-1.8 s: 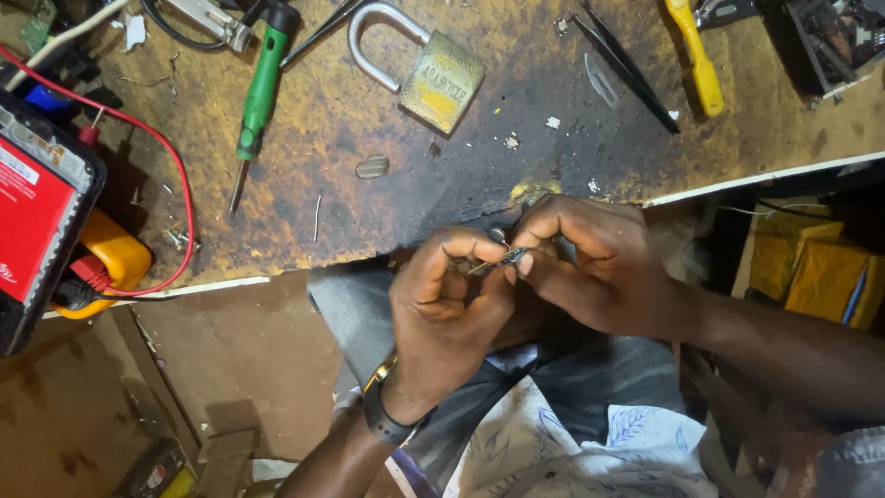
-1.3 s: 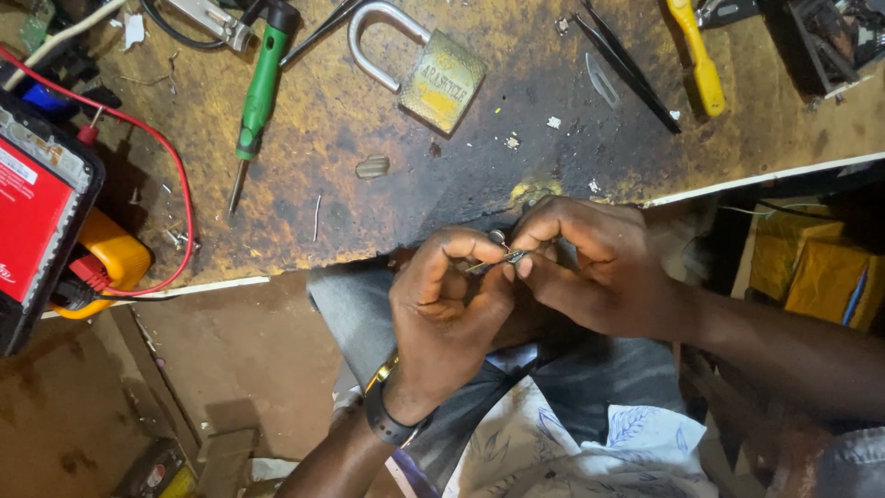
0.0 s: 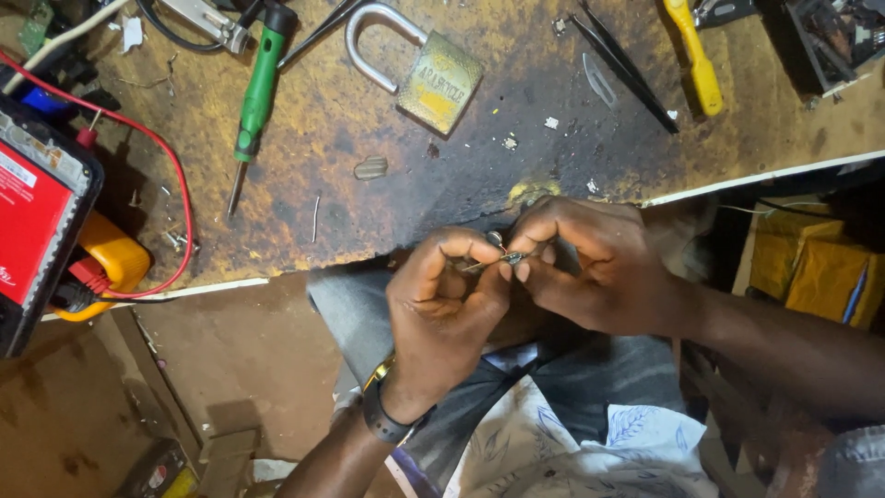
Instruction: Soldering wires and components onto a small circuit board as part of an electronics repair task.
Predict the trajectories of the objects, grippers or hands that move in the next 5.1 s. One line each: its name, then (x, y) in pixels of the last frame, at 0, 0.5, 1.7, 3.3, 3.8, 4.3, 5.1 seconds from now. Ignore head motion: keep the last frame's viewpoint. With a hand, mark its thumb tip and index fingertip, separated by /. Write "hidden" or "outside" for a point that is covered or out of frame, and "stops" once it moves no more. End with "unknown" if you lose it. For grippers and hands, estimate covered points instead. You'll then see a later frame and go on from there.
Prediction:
small blue circuit board: (510, 257) (510, 257) (495, 258) (415, 219) stops
clear plastic flux container: hidden hidden hidden hidden (117, 76) (489, 291) (495, 293)
tiny silver connector: hidden hidden hidden hidden hidden (543, 278) (527, 289)
left hand: (506, 262)/(496, 250) (506, 262)/(496, 250) (478, 255)/(475, 224) unknown
right hand: (512, 254)/(522, 254) (511, 253)/(523, 256) (507, 257)/(506, 248) (536, 231)/(519, 219) (556, 230)/(557, 214) (549, 293)/(539, 261) (540, 293)/(523, 265)

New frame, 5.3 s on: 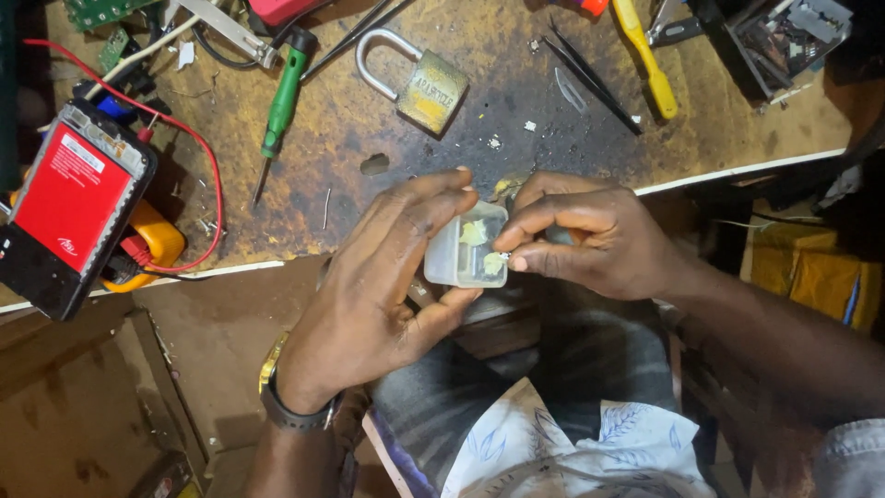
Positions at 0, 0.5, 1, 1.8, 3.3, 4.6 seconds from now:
small blue circuit board: (411, 205) (411, 205) (411, 205) (411, 205) (411, 205) (431, 240)
tiny silver connector: (503, 257) (509, 252) (521, 242) (503, 253) (537, 205) hidden
left hand: (482, 287)/(473, 195) (485, 280)/(473, 195) (491, 292)/(465, 192) (485, 284)/(478, 193) (75, 1)/(62, 13) (410, 250)/(409, 254)
right hand: (513, 264)/(498, 240) (520, 265)/(505, 235) (535, 247)/(518, 229) (516, 259)/(498, 240) (551, 206)/(539, 195) (523, 168)/(510, 161)

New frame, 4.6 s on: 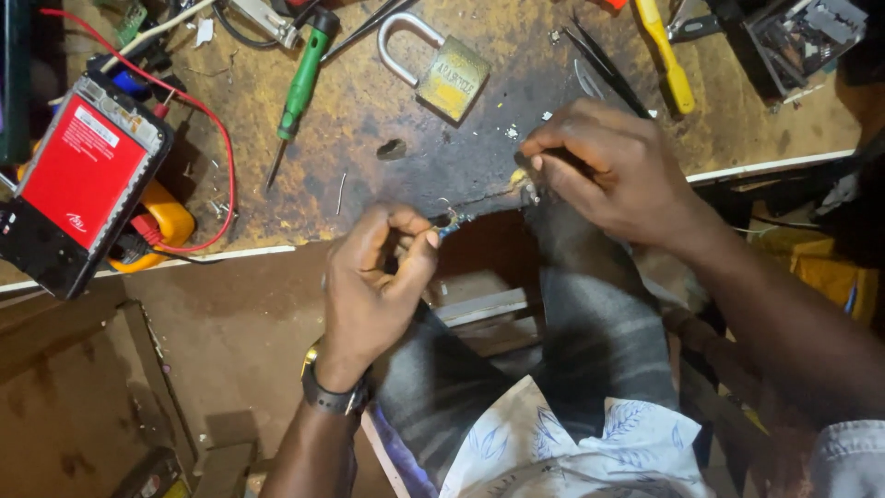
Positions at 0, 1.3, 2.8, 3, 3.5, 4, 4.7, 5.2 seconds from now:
small blue circuit board: (445, 228) (475, 252) (479, 262) (479, 236) (467, 239) (460, 240) (447, 216) (452, 231)
brass padlock: (452, 79) (452, 79) (452, 79) (452, 79) (452, 79) (452, 79) (437, 162) (442, 200)
left hand: (426, 236)/(425, 240) (453, 255)/(453, 250) (457, 250)/(465, 242) (489, 265)/(480, 255) (473, 264)/(470, 267) (466, 267)/(464, 272) (449, 239)/(452, 245) (453, 240)/(453, 245)
right hand: (541, 157)/(528, 151) (506, 234)/(496, 219) (498, 259)/(495, 238) (500, 246)/(508, 221) (500, 250)/(504, 216) (492, 221)/(494, 214) (462, 186)/(458, 171) (462, 220)/(443, 200)

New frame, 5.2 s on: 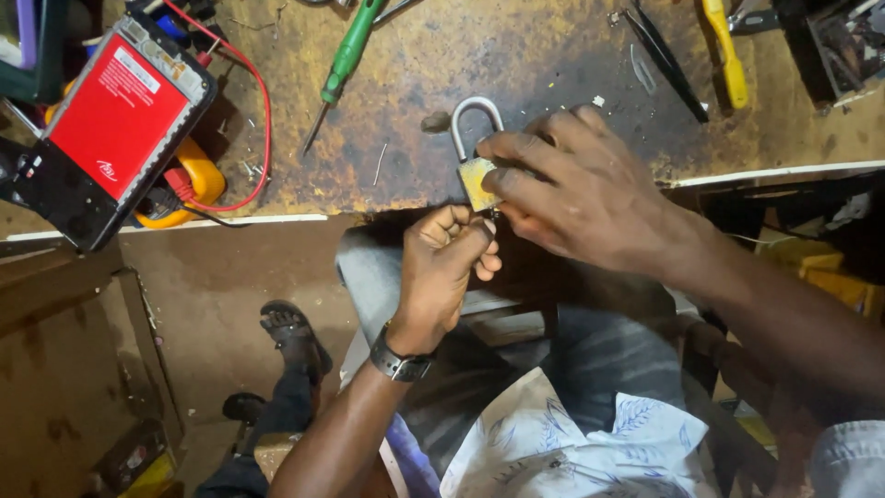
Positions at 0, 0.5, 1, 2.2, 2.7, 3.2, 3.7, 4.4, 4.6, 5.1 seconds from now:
tiny silver connector: (585, 125) (585, 125) (585, 125) hidden hidden hidden (503, 247) (488, 216) stops
left hand: (490, 222)/(490, 228) (478, 222)/(487, 226) (490, 224)/(506, 221) (543, 279)/(555, 276) (529, 268)/(536, 271) (531, 267)/(535, 269) (495, 253)/(497, 252) (480, 224)/(482, 222) (482, 219)/(485, 218) (484, 219)/(487, 217)
right hand: (507, 201)/(494, 178) (518, 206)/(494, 175) (620, 134)/(611, 127) (595, 134)/(608, 135) (545, 268)/(538, 252) (538, 269)/(538, 252) (544, 247)/(535, 227) (525, 234)/(512, 217) stops

